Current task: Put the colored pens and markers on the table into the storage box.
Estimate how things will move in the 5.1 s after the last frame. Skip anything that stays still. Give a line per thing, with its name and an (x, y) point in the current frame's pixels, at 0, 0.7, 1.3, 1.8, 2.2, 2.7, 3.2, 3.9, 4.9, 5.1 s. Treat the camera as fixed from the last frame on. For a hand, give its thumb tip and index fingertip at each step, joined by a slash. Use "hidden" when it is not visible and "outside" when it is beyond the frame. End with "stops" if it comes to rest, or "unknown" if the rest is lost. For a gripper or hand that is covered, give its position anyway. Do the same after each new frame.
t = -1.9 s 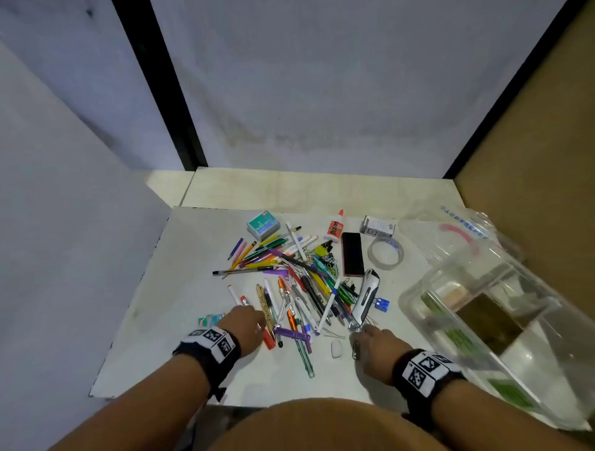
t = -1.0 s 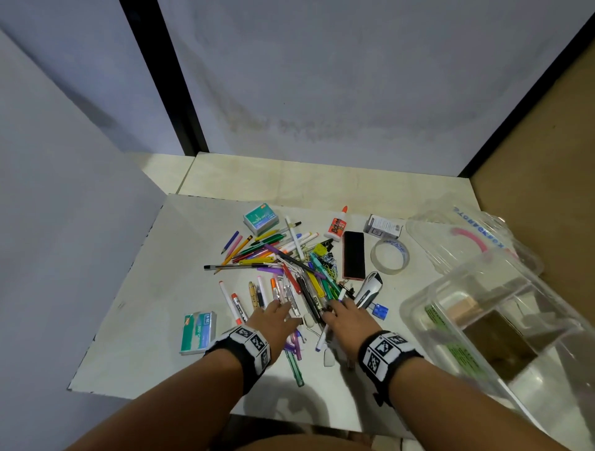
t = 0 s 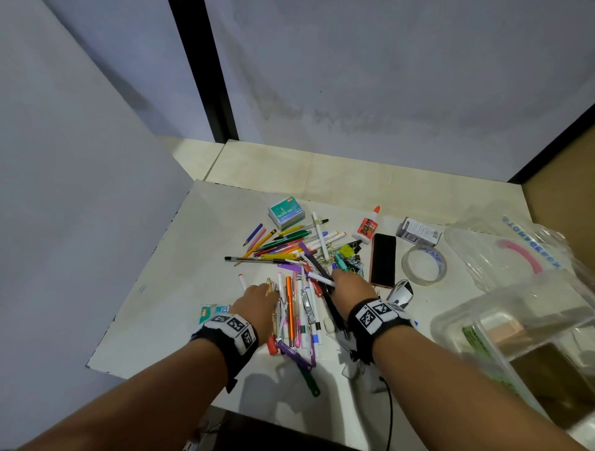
clear plastic storage box: (535, 367) (535, 367) (535, 367) (535, 367) (535, 367) (535, 367) (535, 367) (512, 371) (488, 341) (490, 340)
bunch of colored markers: (322, 271) (351, 271) (352, 267) (367, 243) (375, 252) (369, 236) (381, 233) (500, 297) (485, 285) (479, 300)
left hand: (271, 317)/(278, 293) (260, 307)/(255, 270) (282, 282)/(273, 256) (339, 234)/(338, 215) (370, 221)/(376, 215) (384, 223)/(382, 213) (403, 234)/(399, 231) (508, 326)/(508, 318) (503, 312)/(484, 291) (506, 320)/(489, 281)
right hand: (337, 286)/(334, 281) (365, 293)/(366, 289) (348, 292)/(351, 295) (356, 268)/(375, 286) (372, 298)/(375, 297) (369, 289)/(372, 294) (432, 227)/(371, 239) outside outside outside

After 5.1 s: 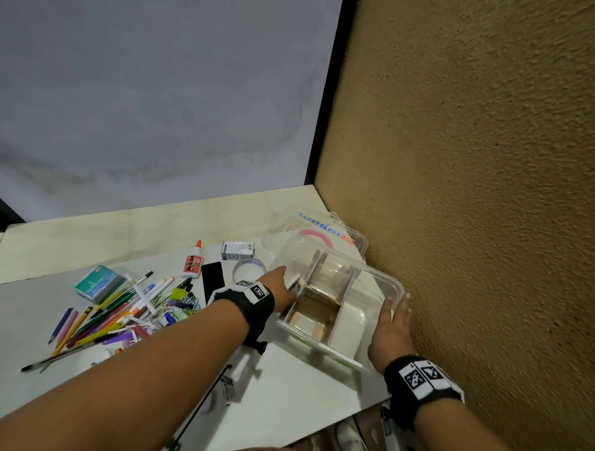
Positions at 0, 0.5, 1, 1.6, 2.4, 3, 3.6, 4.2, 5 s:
clear plastic storage box: (335, 305) (334, 302) (331, 297) (331, 288) (338, 298) (337, 297) (338, 295) (340, 304) (337, 305)
bunch of colored markers: (292, 284) (265, 302) stops
bunch of black and clear pens: (193, 348) (193, 348) (193, 348) (187, 335) (178, 331) (195, 338) (177, 342) (120, 324) (165, 334)
left hand: (296, 292)/(284, 268) (218, 288)/(228, 285) (133, 343)/(148, 332) (199, 357)/(212, 339) (169, 307)/(174, 310) (175, 338)/(183, 332) (144, 348)/(149, 345) (112, 342)/(113, 343) (163, 347)/(152, 352)
right hand: (383, 343)/(392, 296) (384, 338)/(400, 299) (253, 332)/(269, 295) (253, 320)/(250, 310) (252, 319)/(246, 313) (254, 319)/(250, 315) (252, 318)/(253, 316) (248, 322)/(253, 328) (246, 328)/(246, 327)

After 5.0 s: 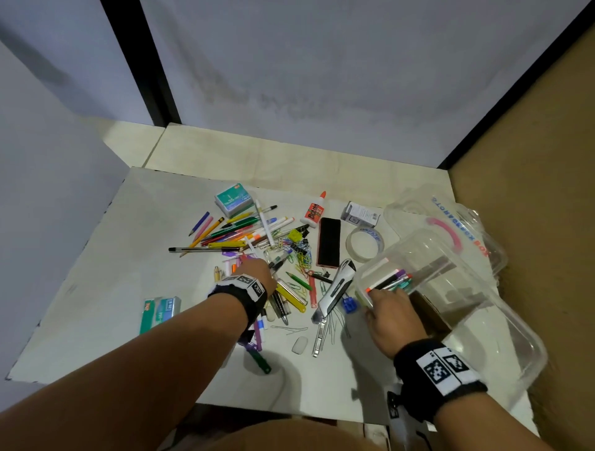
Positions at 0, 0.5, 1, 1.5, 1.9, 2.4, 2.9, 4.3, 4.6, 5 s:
clear plastic storage box: (448, 314) (455, 317) (466, 321) (471, 325) (463, 330) (456, 326) (454, 321) (439, 297) (444, 302) (447, 306)
bunch of black and clear pens: (274, 267) (272, 254) (322, 244) (397, 282) (430, 267) (410, 268) (386, 284) stops
bunch of white and black pens: (209, 248) (209, 248) (209, 248) (209, 248) (209, 248) (209, 248) (209, 248) (239, 250) (236, 254) (267, 219)
left hand: (274, 279)/(263, 279) (274, 266)/(263, 266) (325, 259)/(317, 263) (393, 307)/(392, 301) (438, 287)/(426, 275) (407, 278)/(406, 258) (393, 259)/(401, 255) (222, 275)/(226, 260) (214, 262)/(218, 256) (255, 229)/(253, 233)
right hand: (365, 299)/(362, 297) (359, 308)/(366, 296) (378, 267)/(373, 242) (423, 281)/(427, 250) (443, 313)/(440, 289) (409, 372)/(427, 316) (408, 364)/(424, 310) (374, 321)/(402, 286) (376, 319)/(402, 285) (375, 317)/(401, 278)

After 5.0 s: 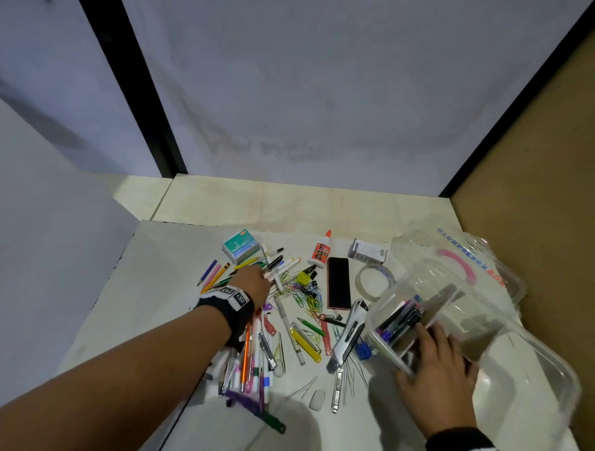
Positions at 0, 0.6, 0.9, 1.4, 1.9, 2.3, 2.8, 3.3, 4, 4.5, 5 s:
clear plastic storage box: (470, 349) (473, 357) (474, 359) (485, 368) (485, 375) (474, 377) (486, 377) (453, 360) stops
bunch of white and black pens: (274, 266) (286, 266) (291, 268) (409, 295) (422, 325) (416, 328) stops
gold pen: (226, 362) (226, 362) (226, 362) (226, 362) (226, 362) (226, 362) (226, 362) (226, 362) (225, 365) (222, 349) (220, 332)
left hand: (263, 276)/(261, 279) (270, 286)/(269, 274) (274, 279)/(271, 275) (394, 310)/(389, 308) (417, 323)/(407, 297) (362, 292)/(369, 292) (297, 326)/(306, 325) (236, 325)/(241, 318) (223, 338)/(233, 330) (216, 341)/(222, 331) (208, 346)/(215, 327)
right hand: (394, 365)/(417, 320) (397, 365)/(416, 317) (400, 369)/(416, 316) (405, 380)/(416, 319) (408, 395)/(416, 329) (400, 390)/(412, 325) (406, 371)/(428, 324) (318, 343)/(320, 331) (306, 319)/(303, 316) (350, 312)/(348, 320) (329, 325)/(332, 320)

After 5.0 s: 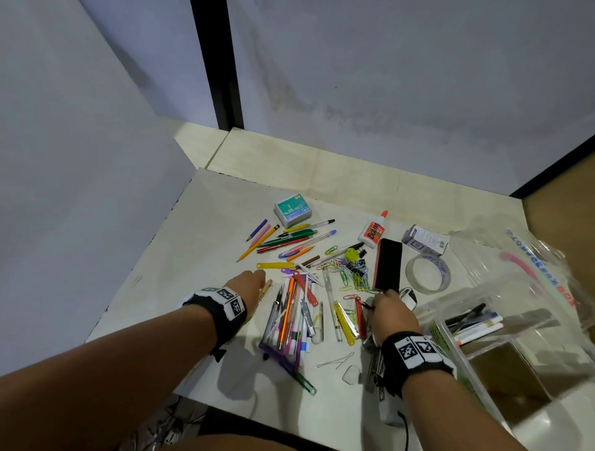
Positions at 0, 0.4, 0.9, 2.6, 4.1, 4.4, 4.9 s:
gold pen: (264, 290) (265, 292) (271, 290) (464, 319) stops
bunch of white markers: (299, 330) (299, 330) (299, 330) (299, 330) (334, 322) (336, 321) (347, 305)
left hand: (251, 300)/(259, 284) (258, 305)/(259, 282) (255, 300)/(262, 289) (252, 319)/(259, 273) (277, 296)/(286, 279) (297, 311)/(323, 294) (311, 300)/(324, 291)
right hand: (373, 306)/(375, 303) (351, 292)/(350, 290) (335, 294)/(341, 299) (483, 307)/(488, 306) (347, 323)/(344, 323) (360, 320)/(358, 303) (351, 309)/(352, 316)

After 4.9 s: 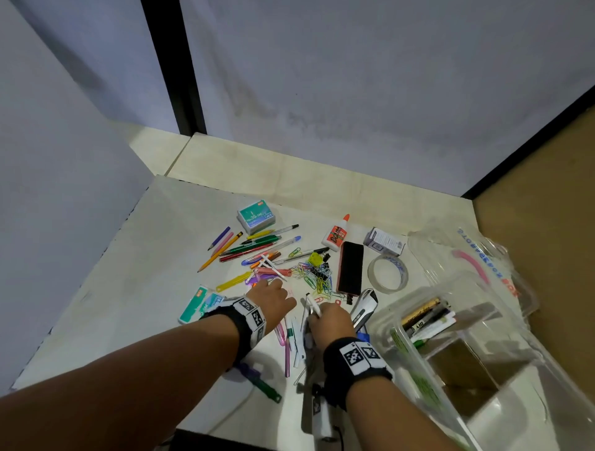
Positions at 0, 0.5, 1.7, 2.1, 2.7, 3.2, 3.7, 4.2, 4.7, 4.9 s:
bunch of white markers: (311, 309) (321, 296) (315, 299) (416, 274) (471, 288) (430, 315) (432, 322) stops
orange striped pencils: (250, 319) (250, 319) (250, 319) (250, 319) (250, 319) (250, 319) (250, 319) (250, 319) (249, 303) (272, 301)
left hand: (275, 307)/(288, 297) (277, 313)/(286, 305) (302, 312)/(298, 284) (297, 336)/(306, 288) (245, 303)/(251, 282) (228, 311)/(238, 284) (224, 319)/(227, 287) (213, 316)/(223, 280) (213, 326)/(218, 287) (199, 363)/(209, 304)
right hand: (315, 313)/(316, 320) (316, 301)/(317, 310) (317, 277)/(309, 271) (431, 254)/(433, 238) (465, 290)/(476, 282) (441, 289)/(441, 290) (301, 320)/(300, 316) (285, 325)/(285, 318) (258, 314)/(257, 306) (277, 312)/(278, 308)

